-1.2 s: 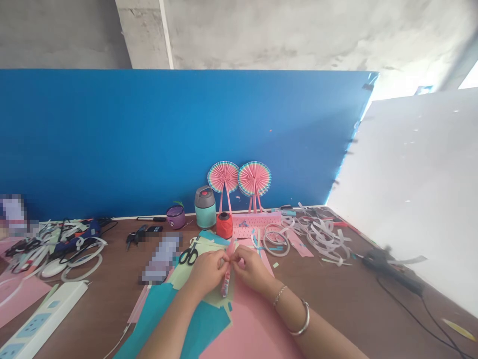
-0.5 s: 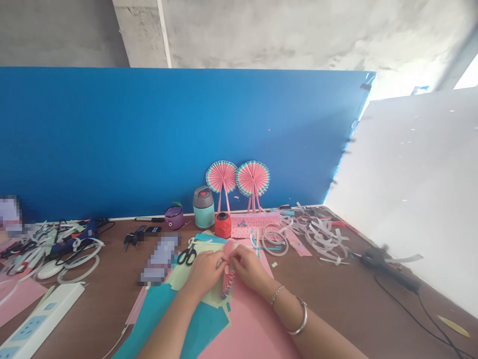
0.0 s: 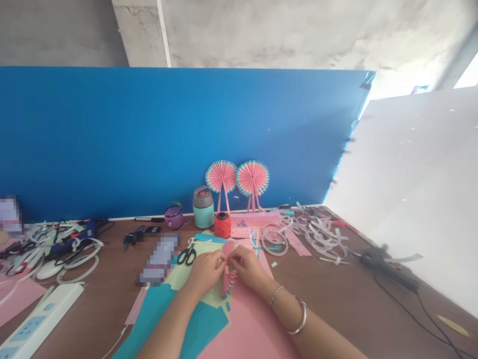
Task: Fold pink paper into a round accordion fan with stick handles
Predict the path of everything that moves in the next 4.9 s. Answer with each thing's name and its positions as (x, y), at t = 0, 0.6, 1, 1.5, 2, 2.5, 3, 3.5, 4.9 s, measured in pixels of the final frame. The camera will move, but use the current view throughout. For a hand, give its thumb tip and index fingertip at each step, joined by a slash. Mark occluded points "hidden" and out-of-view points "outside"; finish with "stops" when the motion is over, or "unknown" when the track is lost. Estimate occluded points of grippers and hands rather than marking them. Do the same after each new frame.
right hand: (234, 261)/(230, 266) (230, 265)/(226, 265) (231, 265)/(228, 268) (228, 265)/(229, 267) (242, 267)/(238, 271) (238, 258)/(237, 262) (234, 263)/(236, 265) (232, 261)/(234, 264) (233, 261)/(230, 256)

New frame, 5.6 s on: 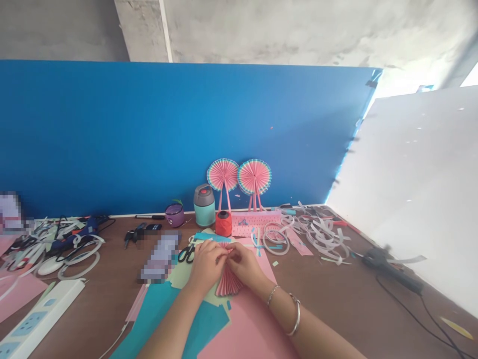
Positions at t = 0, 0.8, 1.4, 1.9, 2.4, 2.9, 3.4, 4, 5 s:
left hand: (223, 255)/(229, 255) (224, 258)/(227, 262) (222, 259)/(226, 263) (225, 263)/(229, 269) (225, 264)/(229, 261) (225, 263)/(228, 266) (225, 263)/(228, 266) (225, 262)/(231, 263) (222, 263)/(225, 266)
right hand: (230, 261)/(225, 251) (230, 261)/(228, 252) (232, 263)/(229, 264) (233, 263)/(232, 262) (234, 264)/(231, 262) (234, 264)/(228, 262) (238, 264)/(233, 265) stops

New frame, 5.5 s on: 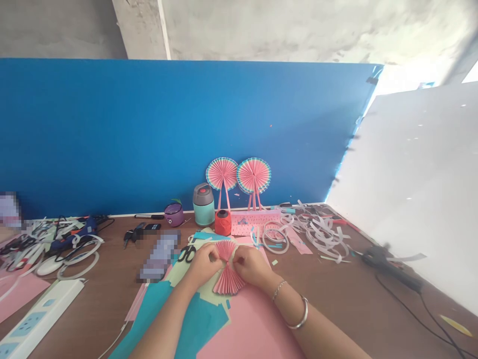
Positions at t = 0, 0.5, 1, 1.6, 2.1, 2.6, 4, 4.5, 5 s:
black-handled scissors: (188, 250) (188, 250) (191, 247) (186, 240) (218, 241) (228, 247) (241, 241) stops
left hand: (217, 263)/(216, 263) (220, 267)/(222, 266) (193, 251)/(195, 240) (183, 242)/(187, 235) (215, 240)/(216, 233) (225, 243)/(228, 237) (220, 265)/(221, 269) (201, 260)/(209, 253) (218, 265)/(226, 271)
right hand: (241, 265)/(236, 269) (241, 269)/(236, 272) (246, 258)/(232, 250) (246, 254)/(236, 249) (230, 253)/(225, 244) (234, 249)/(229, 240) (246, 237)/(235, 235) (247, 237)/(236, 235) (245, 254)/(235, 235)

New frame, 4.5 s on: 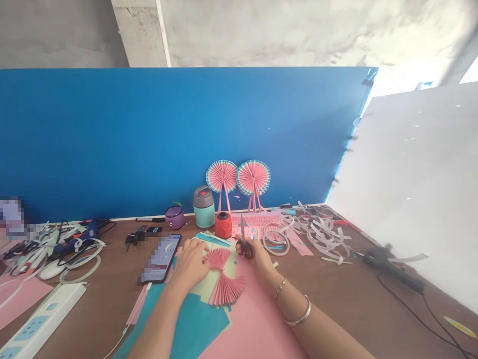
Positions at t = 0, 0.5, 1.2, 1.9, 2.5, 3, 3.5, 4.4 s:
black-handled scissors: (243, 243) (240, 243) (246, 268) (242, 268) (237, 265) (236, 267) stops
left hand: (201, 262)/(209, 255) (218, 268)/(226, 274) (217, 261)/(222, 268) (218, 258)/(219, 266) stops
right hand: (247, 239)/(237, 237) (245, 256)/(235, 237) (262, 274)/(254, 275) (256, 274)/(249, 277) (255, 270)/(244, 272) (255, 271)/(244, 274) (246, 275)/(235, 276) (245, 278)/(234, 277)

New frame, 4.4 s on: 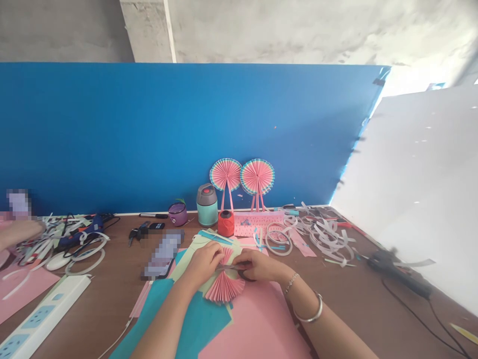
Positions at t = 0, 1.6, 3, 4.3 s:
pink pleated paper fan: (224, 272) (216, 259) (222, 250) (224, 258)
black-handled scissors: (237, 267) (254, 249) (256, 246) hidden
left hand: (219, 253)/(220, 261) (219, 255)/(216, 249) (222, 247)/(222, 243) (228, 250)/(228, 252)
right hand: (248, 276)/(236, 275) (254, 242)/(252, 244) (247, 241)/(243, 239) (240, 252)/(238, 256)

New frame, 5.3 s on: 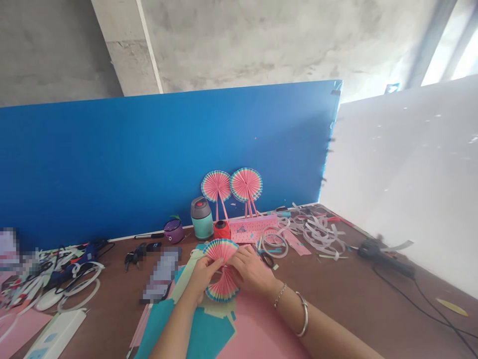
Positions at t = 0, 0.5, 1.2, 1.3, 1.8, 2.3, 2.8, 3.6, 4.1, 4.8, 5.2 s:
pink pleated paper fan: (223, 268) (223, 267) (225, 267) (225, 268) (224, 267) (219, 264) (218, 266) (219, 265) stops
left hand: (225, 258)/(224, 264) (225, 256)/(224, 262) (231, 265)/(229, 263) (232, 267)/(229, 264) (229, 264)/(226, 260) (224, 261)/(222, 259) (223, 263)/(221, 259) (224, 264)/(222, 256) (221, 257)/(218, 249) (220, 259)/(219, 253) (221, 259)/(219, 254)
right hand: (232, 267)/(227, 268) (232, 267)/(226, 268) (233, 267)/(231, 270) (234, 267)/(231, 270) (239, 263)/(236, 266) (236, 259)/(232, 255) (234, 263)/(232, 261) (234, 255)/(239, 264) (235, 253)/(238, 262) (238, 263)/(230, 255) (237, 257)/(232, 257)

